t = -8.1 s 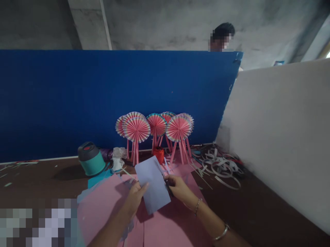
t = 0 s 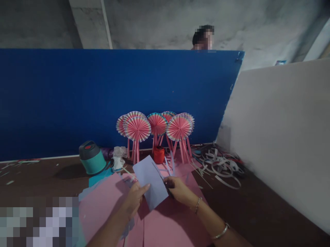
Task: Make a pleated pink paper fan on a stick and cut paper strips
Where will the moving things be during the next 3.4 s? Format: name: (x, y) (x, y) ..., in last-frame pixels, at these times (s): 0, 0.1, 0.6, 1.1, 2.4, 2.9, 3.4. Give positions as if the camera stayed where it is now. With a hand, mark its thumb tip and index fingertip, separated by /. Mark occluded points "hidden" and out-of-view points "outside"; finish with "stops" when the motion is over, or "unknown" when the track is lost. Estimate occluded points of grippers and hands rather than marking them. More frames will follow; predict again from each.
lavender paper sheet: (151, 182) (151, 182) (154, 187) (155, 189) (148, 180) (137, 172) hidden
left hand: (152, 183)/(154, 177) (152, 183)/(154, 178) (156, 188)/(158, 185) (157, 189)/(159, 187) (152, 181)/(151, 175) (139, 174)/(137, 173) unknown
right hand: (163, 191)/(161, 186) (162, 191)/(161, 186) (161, 189)/(161, 183) (160, 188)/(161, 183) (160, 190)/(160, 181) (161, 191)/(162, 183) (161, 197)/(161, 193)

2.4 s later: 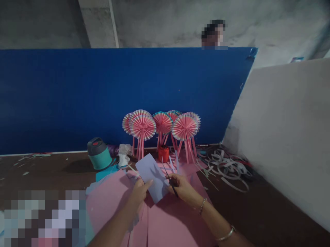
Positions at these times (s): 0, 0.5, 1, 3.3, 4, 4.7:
lavender paper sheet: (153, 178) (142, 170) hidden hidden (151, 176) (153, 178)
left hand: (157, 179)/(156, 173) (144, 172)/(142, 171) unknown
right hand: (165, 189)/(165, 180) (166, 189)/(167, 182) (166, 196)/(165, 191) (165, 195)/(164, 189) (165, 192)/(165, 188) (167, 193)/(164, 177)

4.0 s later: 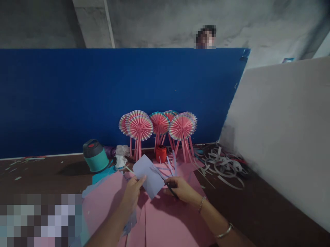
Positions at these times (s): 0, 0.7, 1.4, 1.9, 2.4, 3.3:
right hand: (162, 192)/(163, 188) (165, 193)/(162, 178) (163, 190)/(168, 166) stops

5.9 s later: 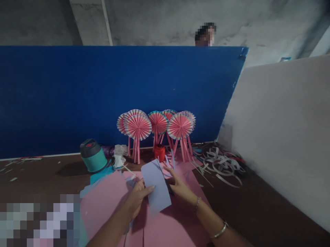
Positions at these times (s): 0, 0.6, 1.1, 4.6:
lavender paper sheet: (156, 186) (156, 186) (156, 186) (140, 172)
left hand: (157, 186)/(157, 176) (156, 185)/(157, 177) (156, 185)/(156, 177) (142, 174)/(139, 169)
right hand: (161, 184)/(162, 167) (162, 185)/(161, 170) (162, 184)/(160, 172) (162, 195)/(163, 189)

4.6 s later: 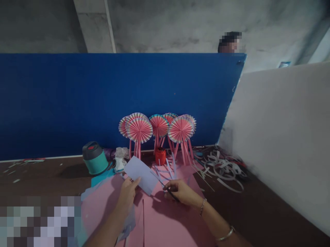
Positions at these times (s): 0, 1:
lavender paper sheet: (141, 175) (148, 180)
left hand: (142, 177)/(140, 172) (149, 181)/(150, 177)

